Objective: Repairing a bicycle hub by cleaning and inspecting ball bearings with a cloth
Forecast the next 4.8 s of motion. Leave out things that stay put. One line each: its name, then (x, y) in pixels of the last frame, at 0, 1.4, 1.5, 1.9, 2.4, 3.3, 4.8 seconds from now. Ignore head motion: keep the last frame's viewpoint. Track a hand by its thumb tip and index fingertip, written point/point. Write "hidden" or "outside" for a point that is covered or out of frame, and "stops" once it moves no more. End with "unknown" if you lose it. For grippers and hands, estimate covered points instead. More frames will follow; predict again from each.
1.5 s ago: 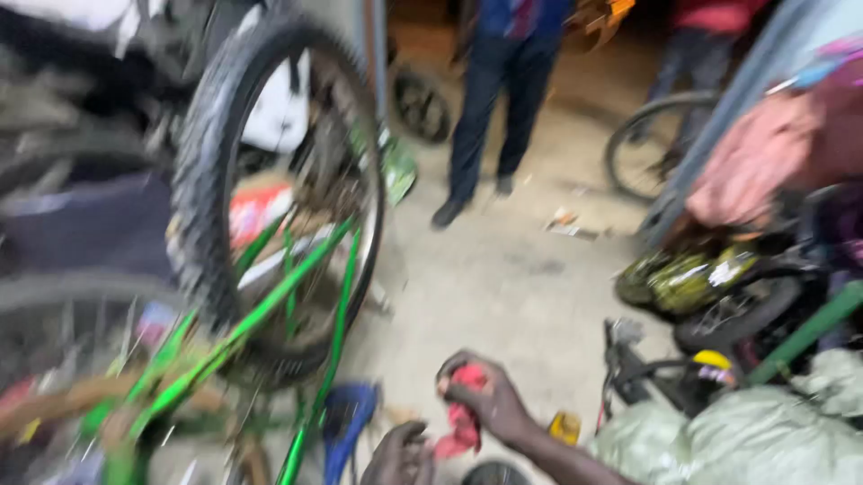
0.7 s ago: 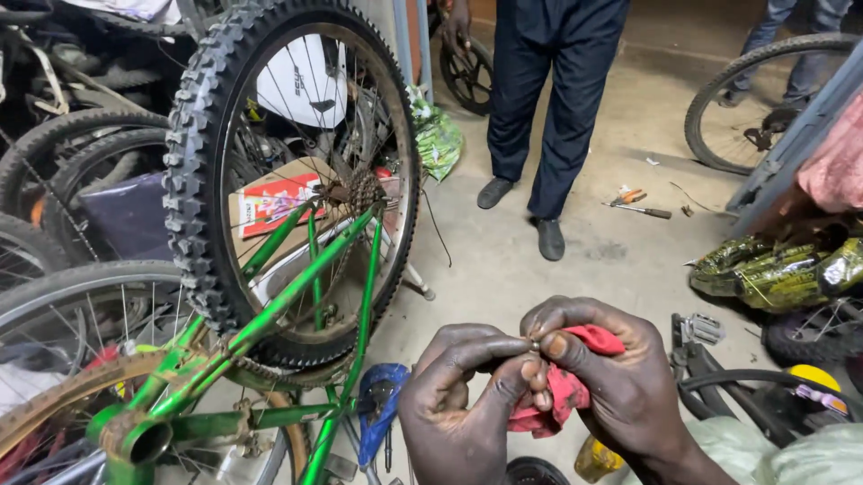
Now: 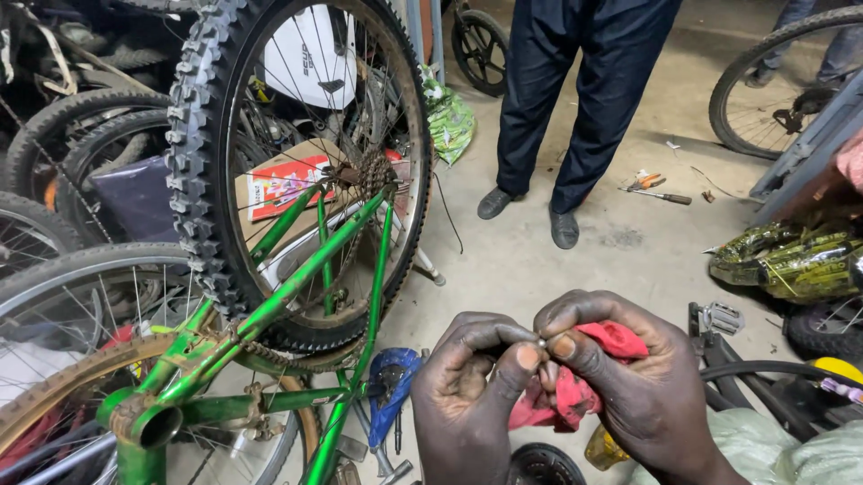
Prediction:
red cloth: (577, 377) (584, 377) (589, 378) (604, 357) (623, 334) (585, 358) (571, 345)
left hand: (530, 356)/(527, 345) (505, 355)/(512, 349) (508, 351)/(519, 345) (533, 371)/(535, 351) (554, 388)/(531, 356) (472, 364)/(469, 347) unknown
right hand: (559, 344)/(553, 340) (564, 352)/(548, 335) (557, 361)/(557, 343) (573, 333)/(562, 321) (589, 309)/(574, 285) (545, 361)/(532, 343) (548, 296)/(551, 306)

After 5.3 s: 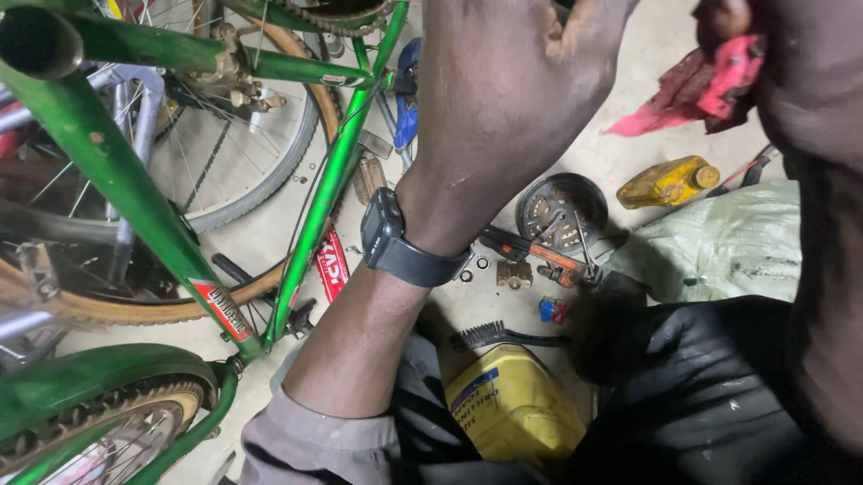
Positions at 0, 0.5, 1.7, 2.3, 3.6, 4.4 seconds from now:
red cloth: (701, 84) (689, 108) (592, 138) (718, 204) (702, 221) (687, 222)
right hand: outside/(731, 32) (691, 48)/(679, 63) (559, 144)/(555, 142) (689, 198)/(685, 198) (669, 221)/(664, 213) (661, 225)/(659, 220)

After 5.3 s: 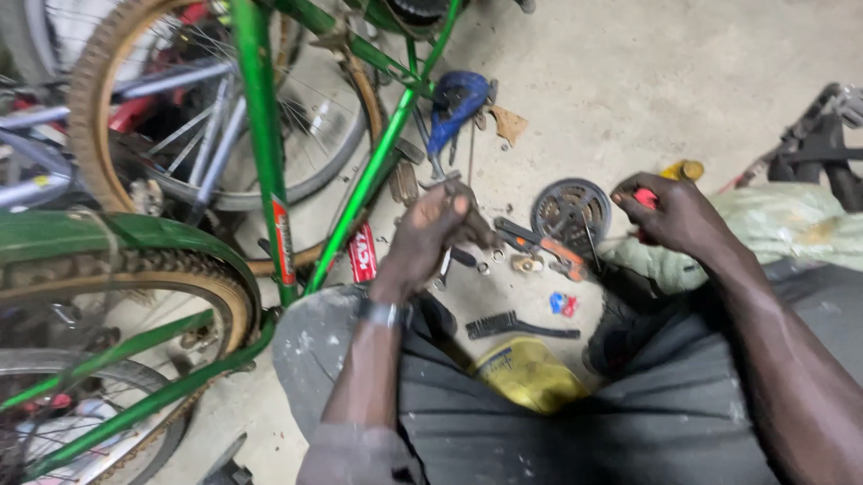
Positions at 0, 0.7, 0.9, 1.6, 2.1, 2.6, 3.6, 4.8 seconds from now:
red cloth: (645, 202) (603, 301) (593, 338) (568, 322) (610, 279) (563, 269) (598, 310) (598, 310)
blue and red packet of ball bearings: (564, 304) (564, 304) (564, 304) (552, 289) (593, 243) (528, 220) (478, 138) (451, 134)
left hand: (461, 199)/(468, 193) (473, 196)/(483, 187) (472, 190)/(476, 183) (485, 195)/(485, 180) (489, 190)/(484, 178) (511, 195)/(532, 202) (461, 156)/(474, 162) (431, 127)/(452, 136)
right hand: (619, 200)/(620, 199) (579, 282)/(588, 286) (575, 310)/(575, 310) (560, 293)/(560, 298) (598, 255)/(594, 255) (543, 217)/(537, 215) (519, 325)/(520, 318) (536, 310)/(547, 310)

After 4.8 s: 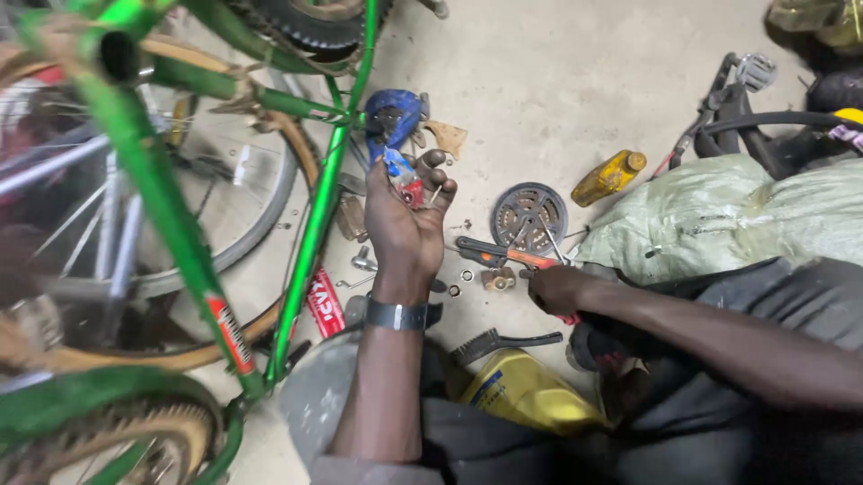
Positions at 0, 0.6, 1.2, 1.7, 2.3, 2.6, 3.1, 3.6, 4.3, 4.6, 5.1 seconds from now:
blue and red packet of ball bearings: (402, 176) (353, 184) (475, 250) (495, 202) (498, 192) (489, 194) (482, 197) (490, 199) (481, 202) (483, 202) (470, 210)
left hand: (378, 154)/(405, 160) (347, 180)/(373, 184) (452, 252)/(449, 245) (497, 225)/(462, 180) (499, 206)/(478, 162) (506, 207)/(478, 169) (493, 205)/(484, 183) (496, 207)/(485, 203) (491, 216)/(478, 192) (490, 221)/(478, 202) (491, 228)/(479, 194)
right hand: (529, 302)/(541, 300) (465, 409)/(452, 397) (550, 218)/(542, 219) (536, 172)/(517, 192) (536, 185)/(521, 191) (520, 195)/(516, 195) (524, 200)/(506, 194) (511, 197)/(498, 194) (511, 192)/(499, 197) (519, 190)/(503, 195) (518, 189)/(500, 197)

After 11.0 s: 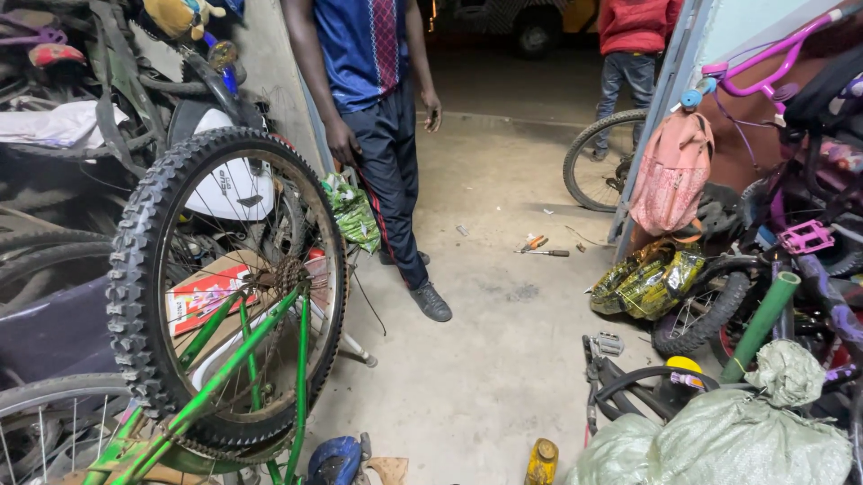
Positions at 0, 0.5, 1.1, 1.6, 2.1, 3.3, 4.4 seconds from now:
blue and red packet of ball bearings: hidden hidden outside outside outside (373, 483) outside

